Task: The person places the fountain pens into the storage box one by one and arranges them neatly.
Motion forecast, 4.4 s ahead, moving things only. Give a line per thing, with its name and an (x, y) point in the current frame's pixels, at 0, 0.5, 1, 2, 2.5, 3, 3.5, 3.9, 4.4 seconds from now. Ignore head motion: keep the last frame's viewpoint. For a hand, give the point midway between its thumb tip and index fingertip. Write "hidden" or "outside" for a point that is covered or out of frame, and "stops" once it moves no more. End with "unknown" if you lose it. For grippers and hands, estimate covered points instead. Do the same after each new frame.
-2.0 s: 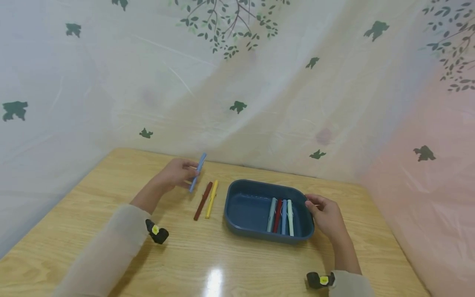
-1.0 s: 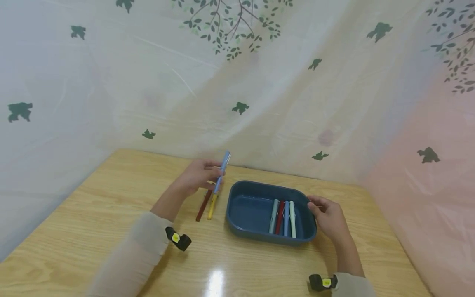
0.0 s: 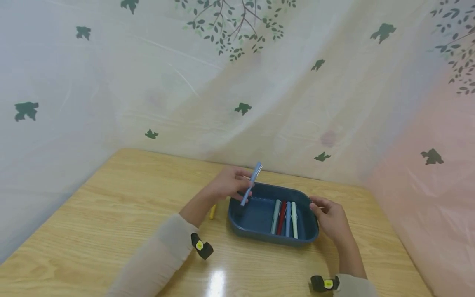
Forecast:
light blue fountain pen: (251, 184) (263, 195) (269, 207) (265, 214) (269, 216) stops
left hand: (254, 181) (266, 191) (271, 203) (268, 213) (268, 215) (268, 215) (269, 214) (269, 212) (269, 200)

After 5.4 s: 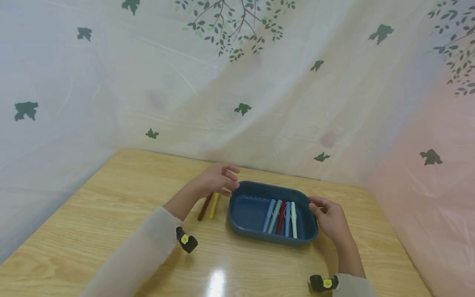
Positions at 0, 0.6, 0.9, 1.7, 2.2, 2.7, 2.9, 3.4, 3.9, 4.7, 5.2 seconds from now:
dark red fountain pen: (205, 205) (205, 205) (205, 205) (205, 205) (207, 202) (205, 200) (202, 199) (201, 199) (200, 196) (197, 192) (200, 187)
left hand: (239, 180) (225, 181) (222, 183) (214, 192) (212, 198) (210, 198) (207, 197) (208, 197) (204, 193) (200, 189) (203, 183)

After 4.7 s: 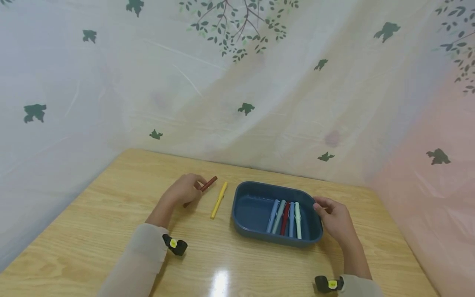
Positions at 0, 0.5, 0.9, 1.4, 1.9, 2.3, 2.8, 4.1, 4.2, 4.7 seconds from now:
dark red fountain pen: (200, 191) (204, 187) (207, 178) (210, 171) (217, 171) (224, 171) (237, 178) (264, 205) (265, 207) (265, 211)
left hand: (204, 189) (206, 182) (210, 174) (213, 167) (220, 166) (228, 167) (240, 174) (267, 200) (267, 202) (268, 208)

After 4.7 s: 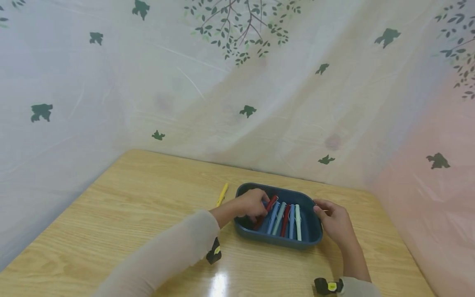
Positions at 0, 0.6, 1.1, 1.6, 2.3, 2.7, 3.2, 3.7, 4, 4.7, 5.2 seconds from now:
left hand: (268, 209) (270, 212) (269, 213) (268, 213) (268, 214) (268, 213) (267, 198) (256, 185) (246, 183) (231, 184) (224, 191)

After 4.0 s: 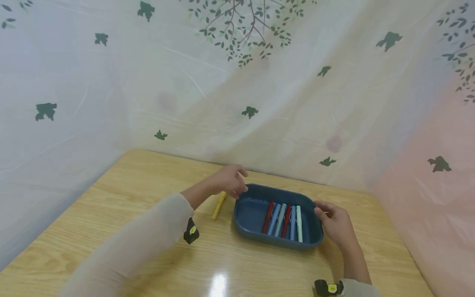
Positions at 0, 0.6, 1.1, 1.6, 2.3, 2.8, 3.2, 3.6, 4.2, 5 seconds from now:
yellow fountain pen: (221, 202) (221, 202) (221, 202) (222, 201) (223, 201) (221, 199) (220, 193) (219, 188) (220, 180) (228, 176)
left hand: (247, 184) (232, 185) (226, 192) (224, 197) (224, 199) (224, 196) (222, 190) (221, 185) (222, 176) (234, 173)

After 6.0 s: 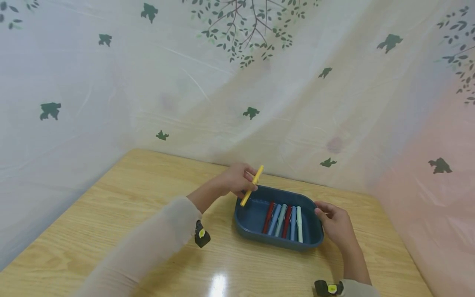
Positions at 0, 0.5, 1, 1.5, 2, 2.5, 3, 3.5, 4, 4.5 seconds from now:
yellow fountain pen: (252, 186) (263, 196) (268, 205) (267, 209) (266, 213) stops
left hand: (258, 183) (269, 194) (272, 203) (271, 207) (270, 211) (269, 212) (266, 213) stops

